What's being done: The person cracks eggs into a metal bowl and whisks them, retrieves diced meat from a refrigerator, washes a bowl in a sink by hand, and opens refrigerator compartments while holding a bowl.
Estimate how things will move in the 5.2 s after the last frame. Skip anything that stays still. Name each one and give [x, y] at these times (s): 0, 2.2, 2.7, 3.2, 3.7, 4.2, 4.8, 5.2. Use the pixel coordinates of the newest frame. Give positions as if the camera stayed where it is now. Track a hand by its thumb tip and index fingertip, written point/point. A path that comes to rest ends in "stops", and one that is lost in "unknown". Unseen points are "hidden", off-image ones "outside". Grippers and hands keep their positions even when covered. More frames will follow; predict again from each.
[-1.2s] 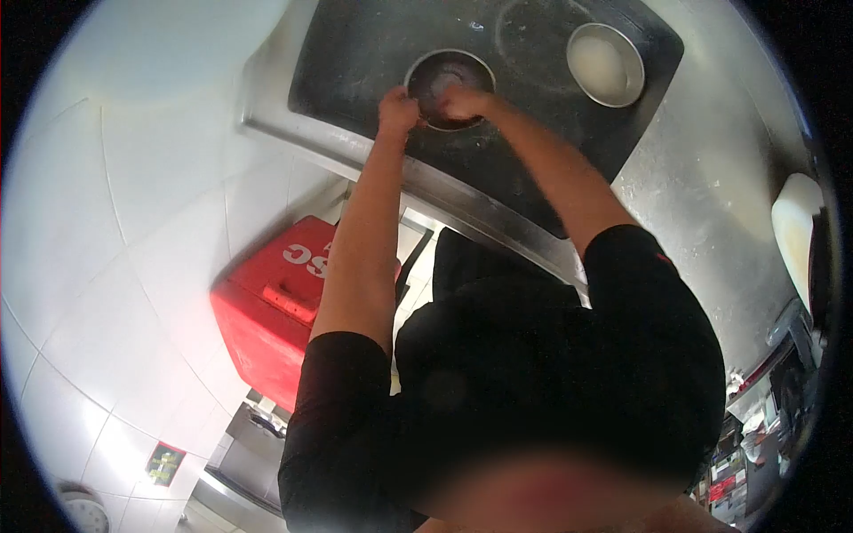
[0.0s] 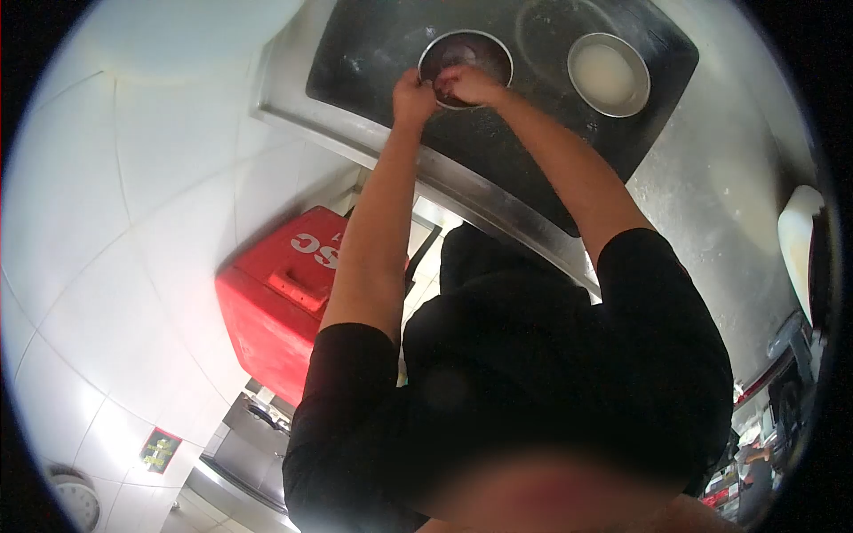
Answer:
small steel bowl: [465, 68] [278, 377] [249, 379] [242, 369] [280, 386] [268, 406] [249, 389] [255, 401]
left hand: [431, 84]/[429, 84] [398, 420]/[399, 417] [367, 442]/[368, 441] [334, 426]/[335, 424] [299, 416]/[301, 414] [276, 411]/[277, 412] [255, 393]/[256, 395] [259, 403]/[260, 403]
right hand: [453, 90]/[447, 88] [288, 385]/[280, 376] [249, 377]/[247, 371] [244, 372]/[240, 367] [272, 386]/[270, 381] [260, 402]/[259, 400] [236, 373]/[235, 369] [216, 389]/[215, 387]

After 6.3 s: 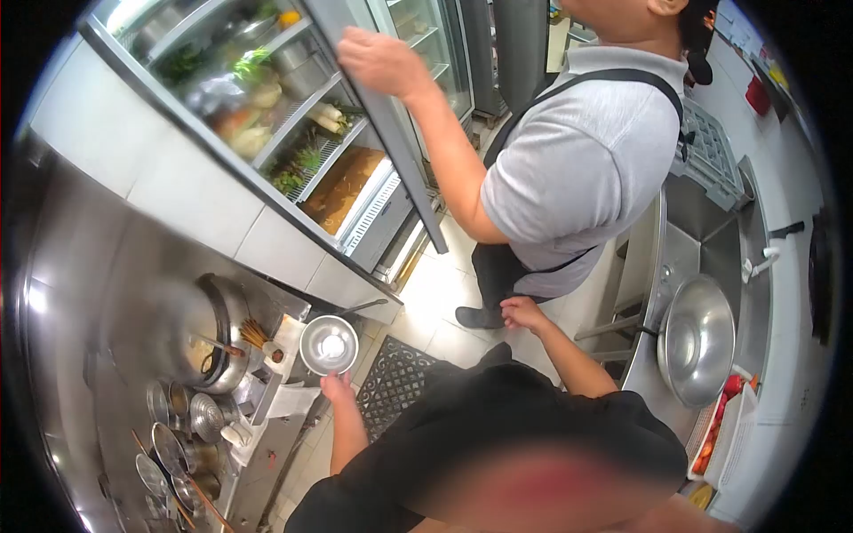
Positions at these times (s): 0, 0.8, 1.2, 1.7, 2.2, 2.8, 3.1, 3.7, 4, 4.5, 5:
small steel bowl: [328, 345] [370, 369] [365, 369] [371, 364] [384, 344] [416, 286] [410, 273] [382, 290] [386, 283] [390, 280] [385, 292]
left hand: [335, 372]/[329, 368] [372, 392]/[365, 389] [365, 392]/[360, 388] [368, 387]/[365, 384] [382, 370]/[378, 366] [403, 305]/[402, 304] [396, 291]/[394, 292] [375, 311]/[374, 312] [379, 302]/[378, 299] [385, 302]/[384, 297] [382, 314]/[381, 312]
right hand: [505, 313]/[502, 308] [505, 332]/[502, 331] [493, 337]/[492, 340] [489, 317]/[487, 316] [444, 213]/[438, 208] [521, 256]/[519, 256] [446, 218]/[444, 213] [414, 223]/[411, 219] [428, 225]/[425, 223] [418, 220]/[414, 218] [383, 208]/[378, 204]

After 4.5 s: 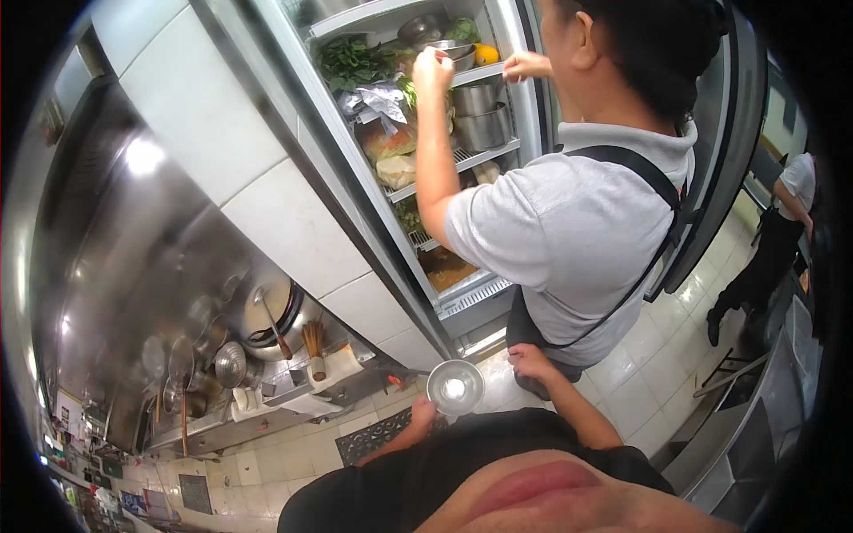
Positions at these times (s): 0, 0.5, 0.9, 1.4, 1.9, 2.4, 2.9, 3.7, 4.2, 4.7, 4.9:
small steel bowl: [454, 386] [444, 393] [437, 394] [442, 382] [445, 387] [454, 392] [457, 395] [460, 393] [451, 384] [429, 390] [428, 374]
steel pot of meat: hidden hidden hidden hidden hidden [462, 219] [462, 219] [462, 219] [462, 219] [443, 170] [424, 124]
left hand: [437, 403]/[440, 398] [428, 409]/[429, 407] [422, 406]/[423, 404] [425, 396]/[424, 395] [427, 401]/[428, 400] [433, 405]/[433, 405] [437, 407]/[435, 409] [440, 404]/[439, 404] [431, 398]/[430, 398] [411, 402]/[411, 401] [411, 391]/[411, 388]
right hand: [511, 361]/[509, 354] [487, 332]/[485, 322] [497, 362]/[499, 356] [513, 364]/[513, 361] [525, 368]/[523, 368] [524, 375]/[523, 376] [528, 393]/[526, 394] [523, 395]/[521, 396] [484, 263]/[500, 239] [438, 207]/[472, 169] [423, 152]/[457, 110]

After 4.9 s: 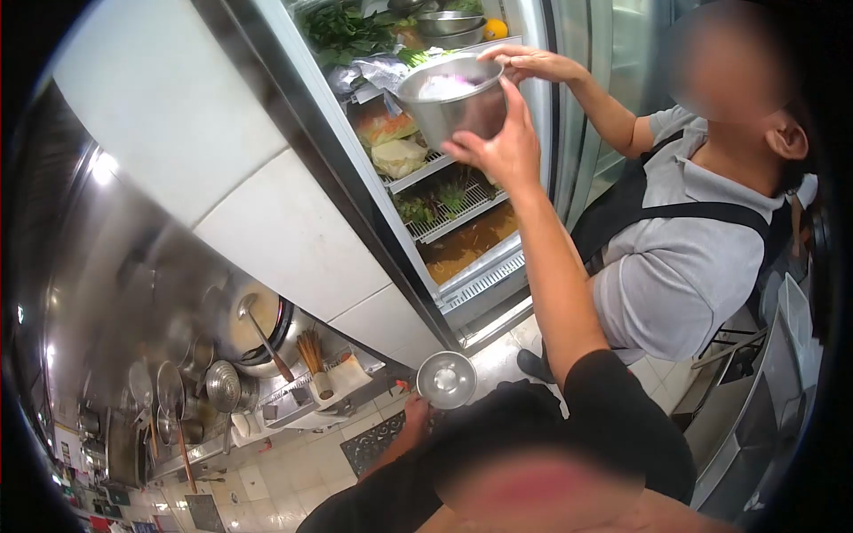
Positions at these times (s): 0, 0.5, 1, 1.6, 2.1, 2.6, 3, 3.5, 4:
small steel bowl: [446, 380] [452, 362] [451, 358] [450, 371] [451, 370] [448, 360] [456, 359] stops
steel pot of meat: [454, 101] outside hidden hidden hidden hidden hidden hidden hidden
left hand: [430, 399]/[430, 397] [437, 381]/[436, 380] [441, 382]/[441, 377] [445, 395]/[443, 393] [438, 389]/[438, 387] [441, 379]/[440, 380] [447, 383]/[446, 383] unknown
right hand: [464, 136]/[509, 87] [413, 25]/[433, 0] [539, 137]/[515, 118] [590, 258]/[574, 248] [492, 104]/[507, 89] [492, 81]/[507, 66] [460, 44]/[474, 29] unknown

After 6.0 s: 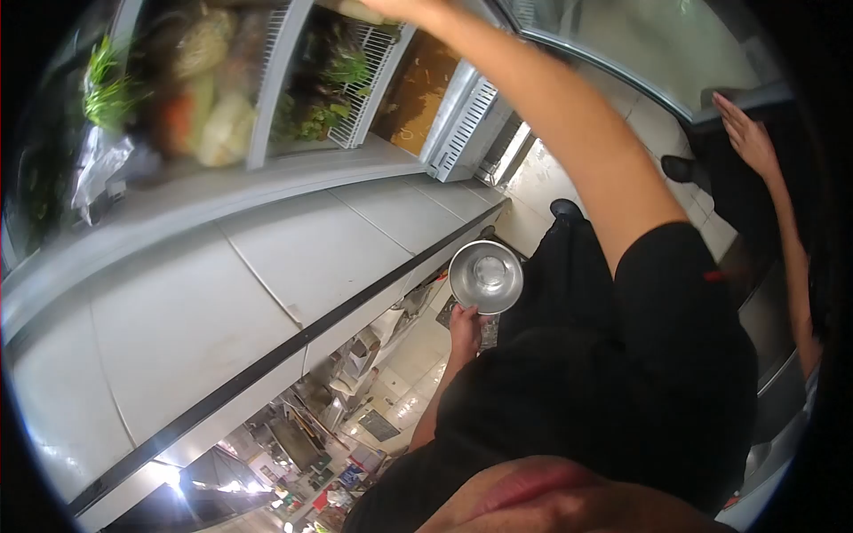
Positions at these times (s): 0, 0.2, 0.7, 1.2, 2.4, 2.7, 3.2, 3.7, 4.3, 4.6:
small steel bowl: [485, 277] [497, 280] [547, 282] [636, 298] [589, 250] [605, 281] [676, 221] [681, 157] [727, 182] [721, 174]
left hand: [475, 303]/[474, 298] [484, 304]/[481, 301] [528, 304]/[528, 294] [609, 312]/[609, 305] [579, 284]/[577, 272] [607, 322]/[600, 311] [676, 259]/[672, 248] [682, 186]/[674, 176] [726, 212]/[721, 204] [722, 204]/[718, 201]
right hand: outside [539, 164]/[547, 135] [670, 347]/[676, 339] [693, 329]/[696, 321] [775, 109]/[752, 63] unknown

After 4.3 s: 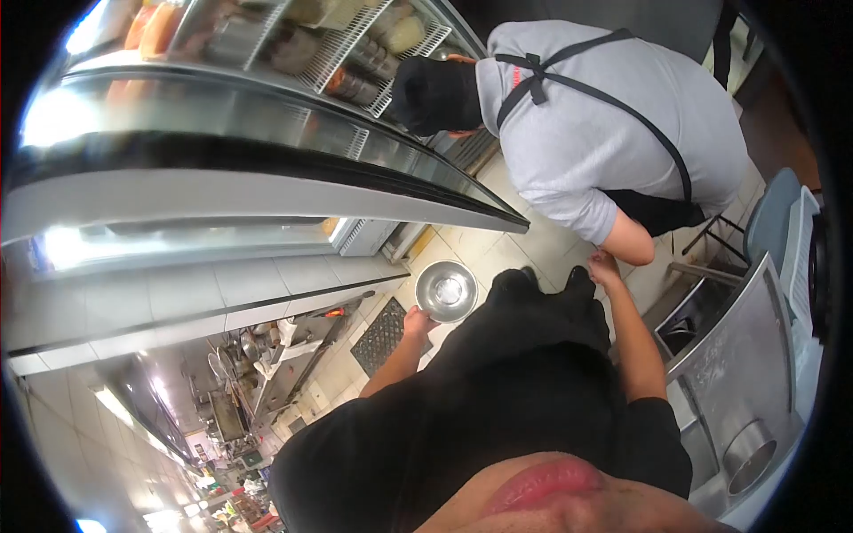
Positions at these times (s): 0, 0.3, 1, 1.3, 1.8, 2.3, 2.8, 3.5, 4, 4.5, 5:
small steel bowl: [446, 292] [433, 286] [407, 294] [402, 298] [406, 309] [382, 333] [359, 354] [368, 368] [368, 367] [394, 377] [406, 396]
glass refrigerator door: [253, 153] [255, 138] [257, 198] [251, 195] [357, 116] [217, 169] [217, 169] [217, 169] [217, 169] hidden hidden
left hand: [430, 311]/[429, 306] [421, 305]/[419, 303] [398, 314]/[397, 306] [395, 318]/[394, 312] [402, 332]/[397, 331] [384, 352]/[382, 350] [364, 369]/[362, 367] [370, 379]/[370, 378] [376, 381]/[375, 380] [407, 390]/[407, 388] [423, 404]/[420, 404]
right hand: [589, 262]/[590, 258] [507, 239]/[513, 197] [432, 263]/[436, 242] [442, 251]/[447, 232] [463, 209]/[469, 188] [461, 246]/[465, 231] [248, 285]/[242, 279] [194, 277]/[192, 275] [199, 272]/[198, 268] [187, 276]/[185, 274] [186, 263]/[179, 268]

